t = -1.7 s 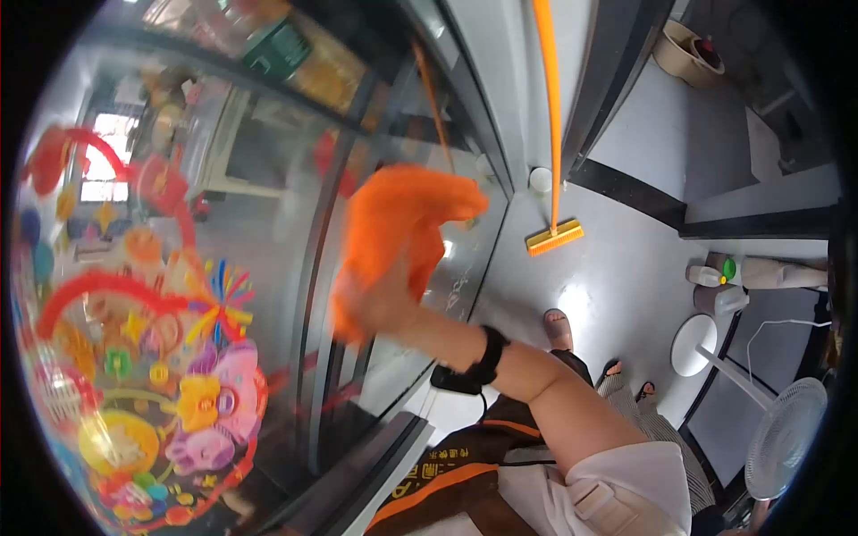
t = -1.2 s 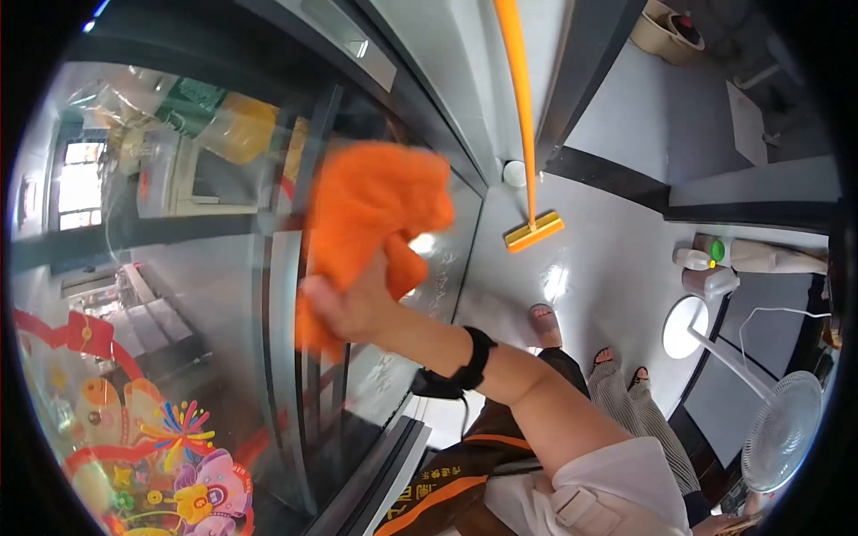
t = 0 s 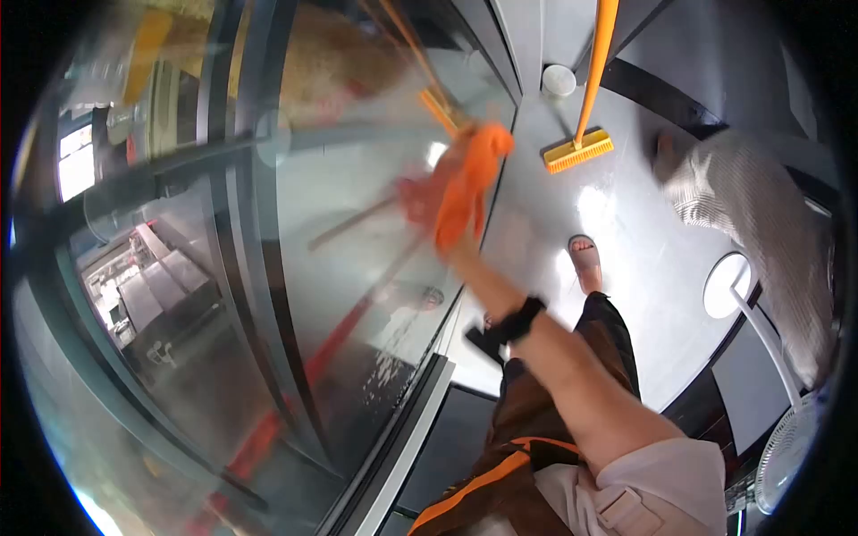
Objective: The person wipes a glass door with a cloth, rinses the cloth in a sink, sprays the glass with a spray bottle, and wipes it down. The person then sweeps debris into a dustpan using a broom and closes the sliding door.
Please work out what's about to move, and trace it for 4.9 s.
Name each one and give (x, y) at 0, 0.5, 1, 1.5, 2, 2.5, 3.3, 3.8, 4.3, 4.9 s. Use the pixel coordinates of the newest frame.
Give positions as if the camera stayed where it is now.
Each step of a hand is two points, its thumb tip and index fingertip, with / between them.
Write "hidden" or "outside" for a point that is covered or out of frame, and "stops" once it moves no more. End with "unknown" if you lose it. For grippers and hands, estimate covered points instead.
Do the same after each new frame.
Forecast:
orange cleaning cloth: (469, 185) (406, 239) (333, 407) (384, 408) (411, 407) (443, 330) (403, 369) (473, 271) (471, 279) (463, 289)
left hand: (264, 519)/(242, 511) outside outside outside outside/(293, 512) (394, 412)/(371, 377) (399, 409)/(376, 393) (418, 396)/(390, 400) (403, 403)/(376, 403) (406, 398)/(383, 395)
right hand: (459, 163)/(448, 151) (392, 302)/(400, 265) (314, 424)/(312, 399) (330, 409)/(336, 364) (399, 419)/(404, 396) (424, 341)/(430, 321) (414, 366)/(409, 350) (461, 272)/(454, 274) (456, 276)/(453, 268) (451, 283)/(453, 275)

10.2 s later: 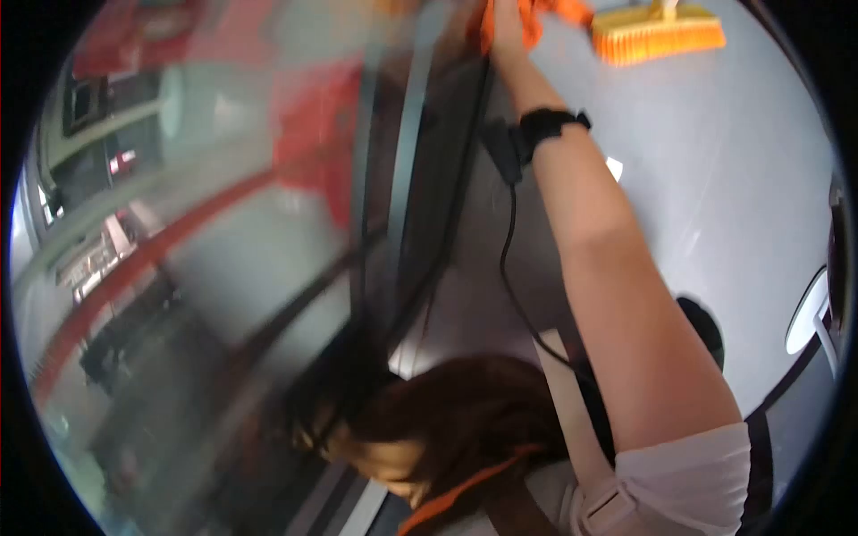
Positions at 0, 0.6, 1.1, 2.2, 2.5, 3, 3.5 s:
orange cleaning cloth: (523, 21) (421, 326) (401, 270) (396, 278) outside outside hidden
right hand: (493, 41)/(479, 34) (379, 332)/(368, 338) (340, 288)/(374, 230) (360, 254)/(391, 202) outside/(303, 535) unknown

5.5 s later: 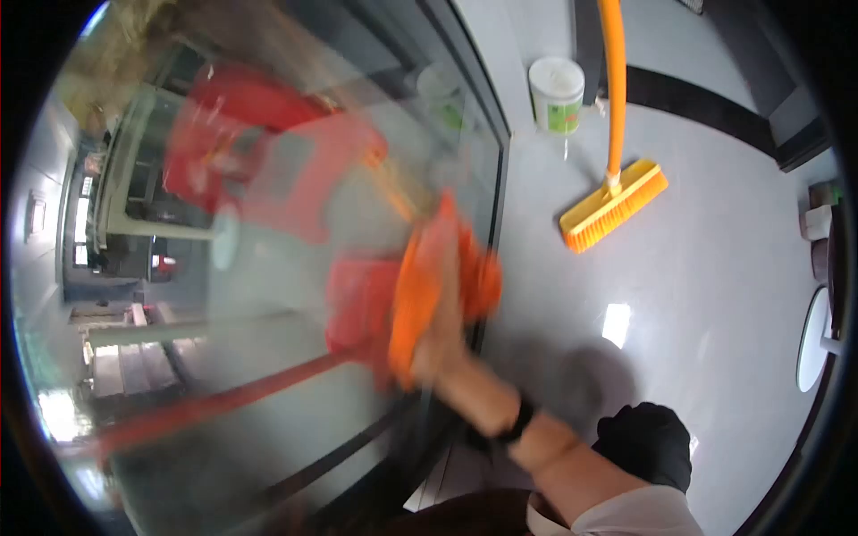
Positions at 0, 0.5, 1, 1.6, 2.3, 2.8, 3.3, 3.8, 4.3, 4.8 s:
orange cleaning cloth: hidden hidden (498, 266) outside hidden hidden hidden hidden hidden hidden

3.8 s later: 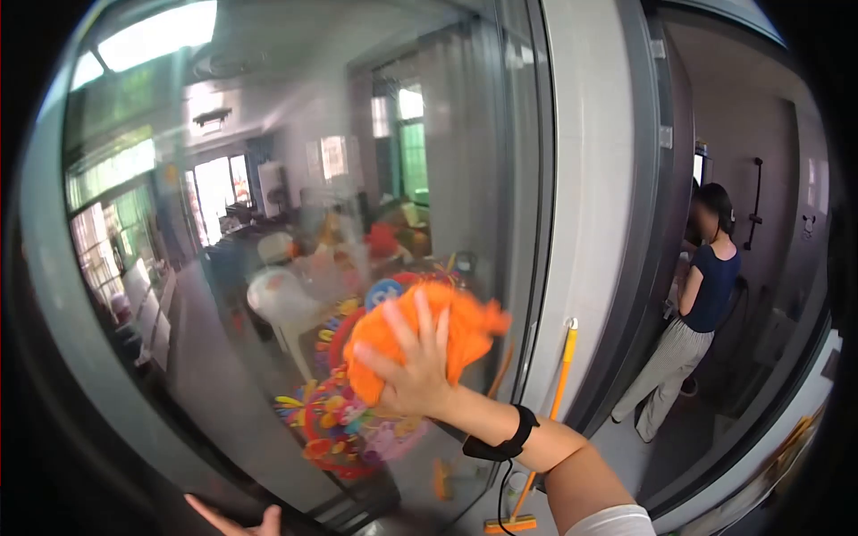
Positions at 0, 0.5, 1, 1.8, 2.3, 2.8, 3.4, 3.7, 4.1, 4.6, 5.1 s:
orange cleaning cloth: (422, 338) (397, 425) (386, 466) (465, 422) outside hidden hidden hidden hidden hidden hidden
left hand: (272, 505)/(186, 490) (272, 425)/(196, 417) (249, 435)/(191, 428) (276, 440)/(192, 432) outside unknown
right hand: (388, 339)/(360, 311) (509, 215)/(517, 193) (357, 474)/(354, 459) (453, 415)/(468, 409) outside/(401, 524) unknown

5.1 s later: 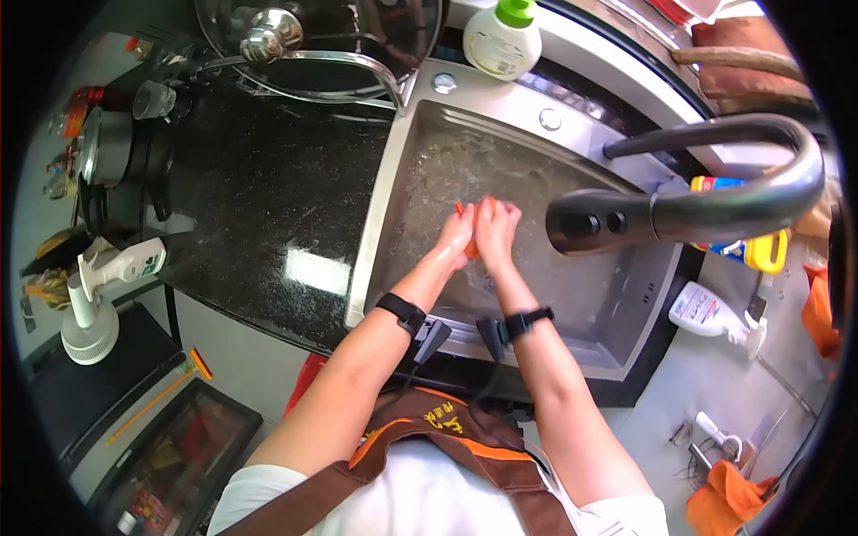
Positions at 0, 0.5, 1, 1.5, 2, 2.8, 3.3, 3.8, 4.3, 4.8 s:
orange cleaning cloth: (472, 230) (484, 246) (482, 247) (501, 275) (504, 266) (387, 353) (127, 415) (127, 460) (152, 518) outside
left hand: (466, 196)/(481, 206) (471, 225)/(470, 230) (474, 222)/(475, 232) (485, 244)/(516, 259) (523, 295)/(520, 295) (368, 384)/(388, 336) (133, 418)/(131, 408) (131, 462)/(132, 460) (153, 534)/(155, 535) outside
right hand: (473, 207)/(476, 207) (484, 217)/(492, 212) (491, 218)/(496, 219) (509, 241)/(495, 222) (492, 241)/(491, 256) (370, 320)/(387, 327) (122, 419)/(120, 412) (125, 466)/(122, 461) (138, 512)/(135, 514) outside

